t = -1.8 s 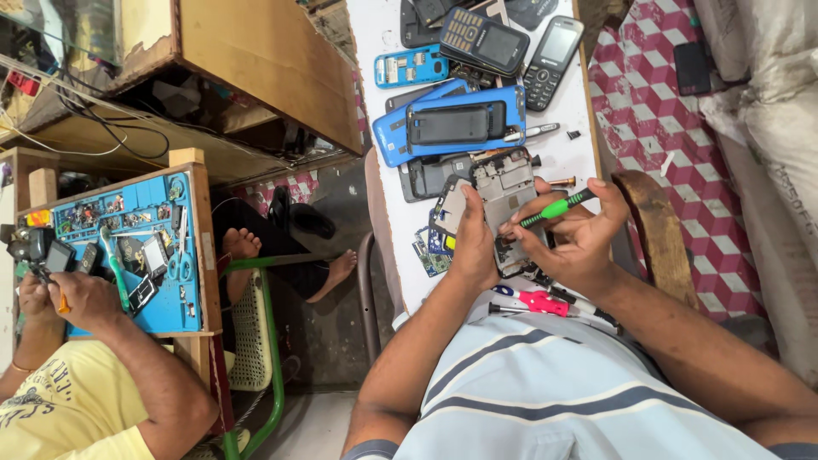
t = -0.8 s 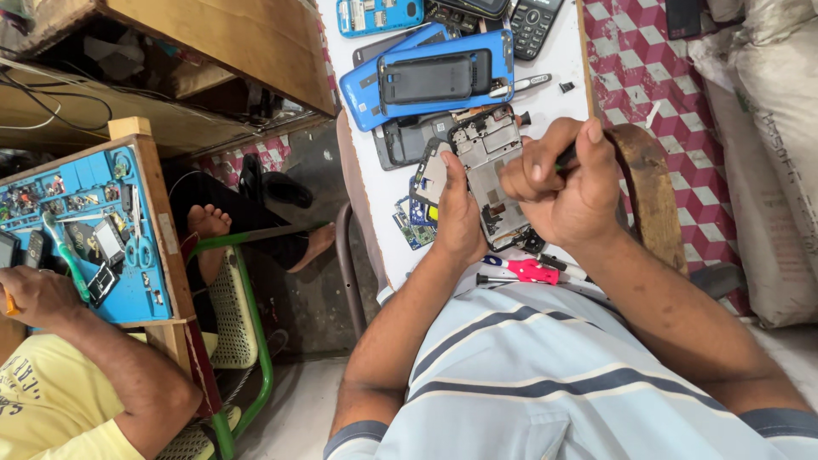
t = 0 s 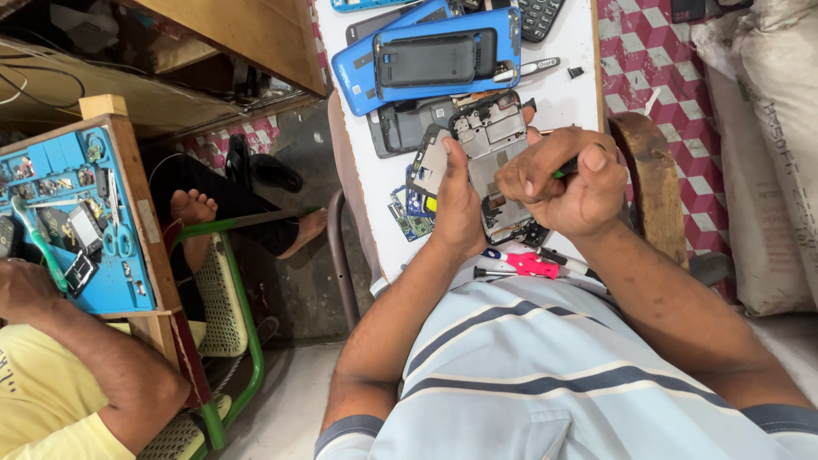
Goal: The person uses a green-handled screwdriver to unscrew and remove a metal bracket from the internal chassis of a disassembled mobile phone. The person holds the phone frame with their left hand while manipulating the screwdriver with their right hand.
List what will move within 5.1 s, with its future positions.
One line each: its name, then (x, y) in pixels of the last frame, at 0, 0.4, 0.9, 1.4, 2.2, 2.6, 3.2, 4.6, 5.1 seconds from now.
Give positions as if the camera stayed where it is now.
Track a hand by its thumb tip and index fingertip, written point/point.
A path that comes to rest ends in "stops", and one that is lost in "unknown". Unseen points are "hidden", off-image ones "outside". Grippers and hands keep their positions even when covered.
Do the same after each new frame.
green-handled screwdriver: (560, 172) (553, 162) (545, 158) (534, 164) (556, 156) (550, 154) (536, 153) (538, 155) (547, 146)
left hand: (445, 141)/(499, 123) (449, 140)/(498, 129) (447, 139)/(494, 127) (455, 138)/(499, 134) (447, 140)/(507, 128) (448, 138)/(505, 128) (449, 136)/(510, 138) (446, 137)/(509, 133) (447, 140)/(504, 126)
right hand: (602, 151)/(542, 191) (595, 138)/(536, 175) (590, 126)/(532, 157) (570, 127)/(519, 148) (615, 131)/(536, 156) (592, 130)/(530, 144) (560, 124)/(526, 136) (561, 128)/(521, 141) (582, 116)/(538, 135)

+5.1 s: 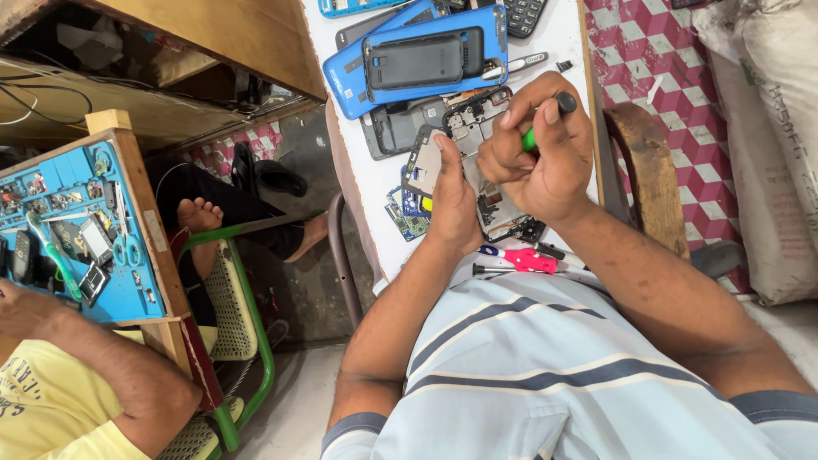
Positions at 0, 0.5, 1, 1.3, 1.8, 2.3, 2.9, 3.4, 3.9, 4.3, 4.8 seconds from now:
green-handled screwdriver: (529, 141) (527, 146) (521, 149) (520, 157) (507, 177) (525, 153) (538, 155) (547, 158) (576, 179) (526, 224) (564, 198)
disassembled phone chassis: (486, 161) (486, 159) (486, 161) (497, 166) (497, 163) (493, 164) (491, 169) (511, 170) (493, 177) stops
left hand: (435, 138)/(493, 121) (435, 136)/(498, 128) (437, 139)/(494, 130) (446, 136)/(494, 132) (448, 137)/(498, 158) (445, 142)/(504, 137) (437, 144)/(498, 130) (456, 142)/(515, 133) (431, 144)/(517, 125) (423, 148)/(511, 128) (430, 145)/(513, 132)
right hand: (561, 109)/(520, 129) (555, 116)/(513, 130) (542, 120)/(505, 131) (544, 122)/(507, 136) (522, 145)/(493, 151) (552, 128)/(509, 138) (572, 128)/(519, 141) (617, 116)/(556, 136) (635, 168)/(578, 165) (519, 230)/(515, 214) (555, 199)/(529, 183)

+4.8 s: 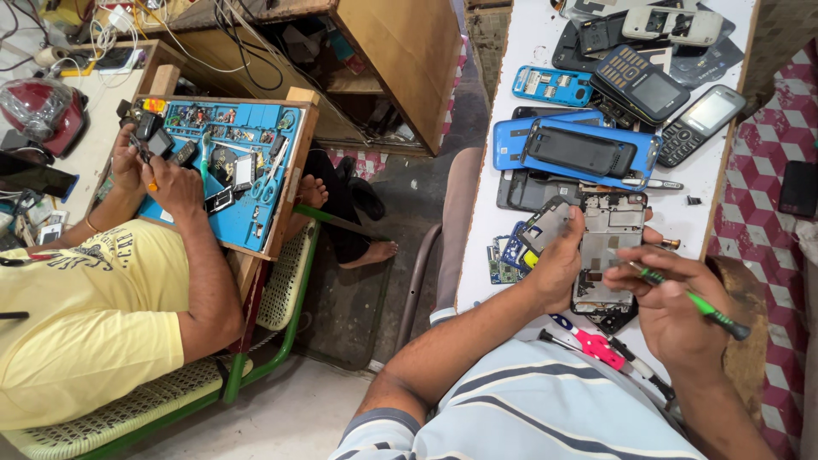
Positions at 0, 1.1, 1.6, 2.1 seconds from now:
green-handled screwdriver: (677, 289) (688, 285) (690, 277) (654, 263)
right hand: (670, 286)/(647, 266) (766, 288)/(668, 277) (693, 281)/(670, 263) (640, 272)/(680, 232)

